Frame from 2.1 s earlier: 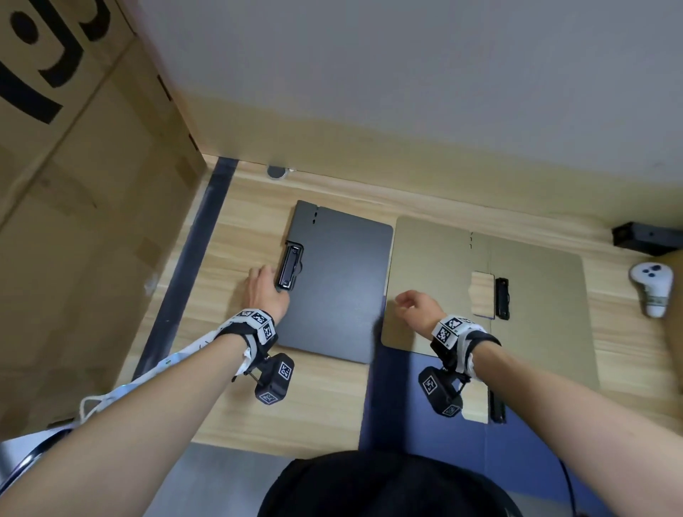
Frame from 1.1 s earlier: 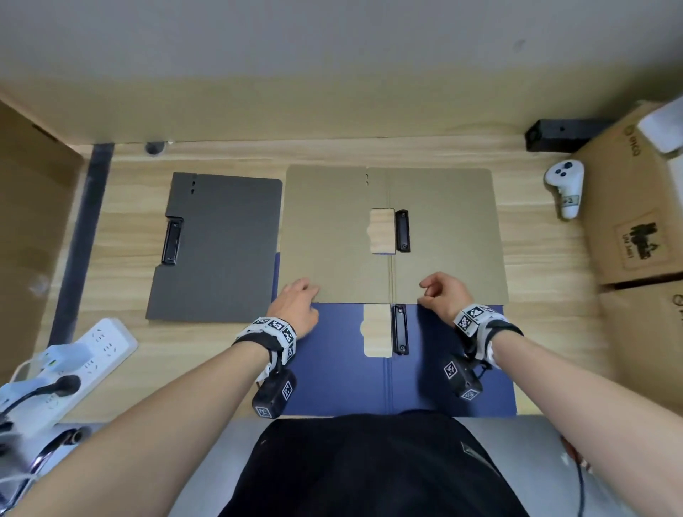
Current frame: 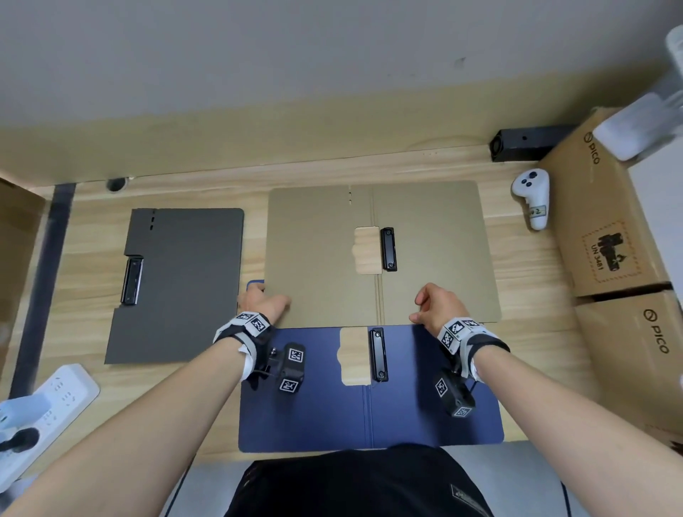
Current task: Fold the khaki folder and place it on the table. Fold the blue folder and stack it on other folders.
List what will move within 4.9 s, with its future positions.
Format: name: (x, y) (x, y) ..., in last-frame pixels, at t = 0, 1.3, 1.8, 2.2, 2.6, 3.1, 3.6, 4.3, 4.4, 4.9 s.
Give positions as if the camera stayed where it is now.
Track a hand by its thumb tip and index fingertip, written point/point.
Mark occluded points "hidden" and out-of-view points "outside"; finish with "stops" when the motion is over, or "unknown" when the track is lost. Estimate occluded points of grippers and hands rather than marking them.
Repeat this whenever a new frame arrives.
khaki folder: (379, 254) (439, 244) (429, 250) (427, 250) (374, 247) (239, 266) (180, 280) stops
blue folder: (368, 373) (368, 373) (368, 373) (368, 373) (368, 373) (368, 373) (368, 373) (368, 373) (368, 373) (370, 351)
left hand: (288, 301)/(271, 290) (384, 281)/(392, 278) (384, 296)/(386, 296) (387, 290)/(389, 281) (323, 296)/(326, 282) (186, 319)/(182, 310) (124, 324)/(115, 323) (161, 311)/(163, 300) (194, 317)/(194, 311) (261, 331)/(265, 308)
right hand: (415, 319)/(420, 307) (505, 235)/(481, 245) (464, 285)/(484, 273) (457, 281)/(481, 275) (412, 286)/(435, 268) (286, 307)/(301, 293) (219, 315)/(239, 306) (286, 315)/(286, 302) (308, 326)/(311, 302) (337, 344)/(347, 290)

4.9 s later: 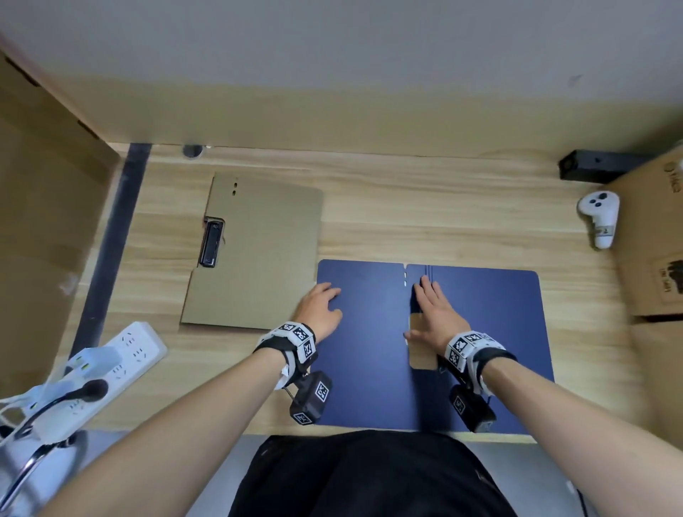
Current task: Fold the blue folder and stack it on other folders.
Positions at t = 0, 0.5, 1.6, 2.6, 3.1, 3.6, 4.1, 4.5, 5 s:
blue folder: (432, 344) (436, 300) (438, 299) (507, 291) (484, 283) (469, 285) (376, 247) (270, 246) (269, 255)
left hand: (335, 310)/(337, 290) (347, 281)/(347, 261) (341, 301)/(334, 293) (508, 252)/(505, 263) (436, 299)/(426, 286) (443, 300)/(442, 296) (333, 268)/(329, 255) (216, 267)/(213, 251) (231, 267)/(206, 254)
right hand: (406, 332)/(418, 283) (411, 289)/(420, 235) (451, 328)/(464, 287) (559, 255)/(532, 262) (543, 311)/(537, 303) (534, 299)/(537, 300) (427, 269)/(427, 272) (310, 280)/(318, 266) (306, 274)/(320, 267)

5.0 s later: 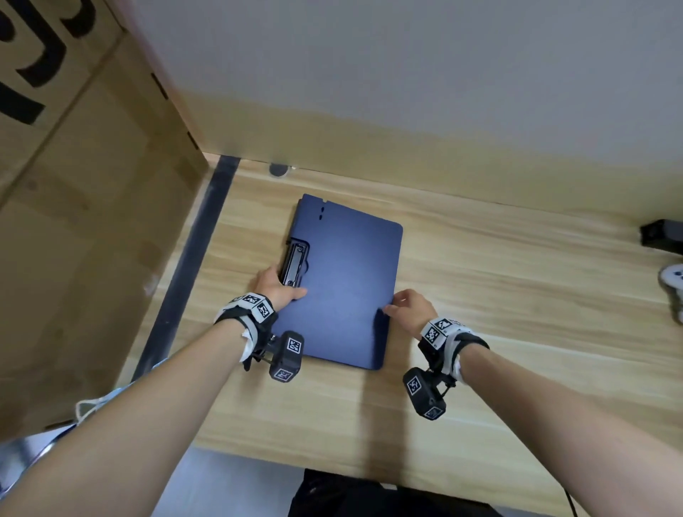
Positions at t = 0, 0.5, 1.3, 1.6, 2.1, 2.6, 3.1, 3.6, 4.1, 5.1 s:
gray folder: hidden hidden hidden hidden hidden hidden (528, 227) (537, 212) (505, 208) hidden
khaki folder: hidden hidden hidden hidden (425, 278) (444, 251) (521, 235) (529, 219) (498, 216) hidden
blue folder: (341, 281) (397, 305) (469, 336) (470, 333) (478, 334) (501, 321) (523, 285) (523, 274) (502, 264) (341, 241)
left hand: (311, 290)/(280, 272) (364, 319)/(330, 294) (444, 322)/(420, 328) (450, 327)/(424, 327) (473, 341)/(418, 316) (484, 343)/(429, 292) (483, 286)/(463, 251) (478, 272)/(457, 231) (460, 267)/(443, 234) (301, 225)/(286, 211)
right hand: (383, 307)/(394, 301) (440, 328)/(446, 329) (495, 360)/(508, 358) (496, 358)/(507, 357) (505, 359)/(508, 360) (525, 337)/(530, 317) (565, 299)/(576, 281) (563, 286)/(578, 265) (540, 272)/(554, 250) (372, 246)/(387, 247)

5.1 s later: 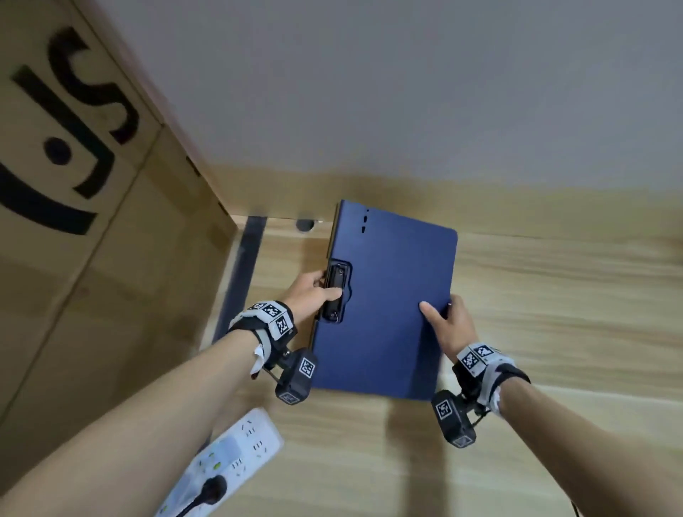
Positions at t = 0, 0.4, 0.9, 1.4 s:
blue folder: (386, 301) (318, 291) (305, 285) (307, 285)
left hand: (346, 290)/(326, 272) (273, 279)/(259, 273) (264, 270)/(259, 271) (263, 272)/(258, 268)
right hand: (420, 304)/(434, 301) (352, 296)/(369, 282) (336, 286)/(362, 275) (351, 293)/(369, 279)

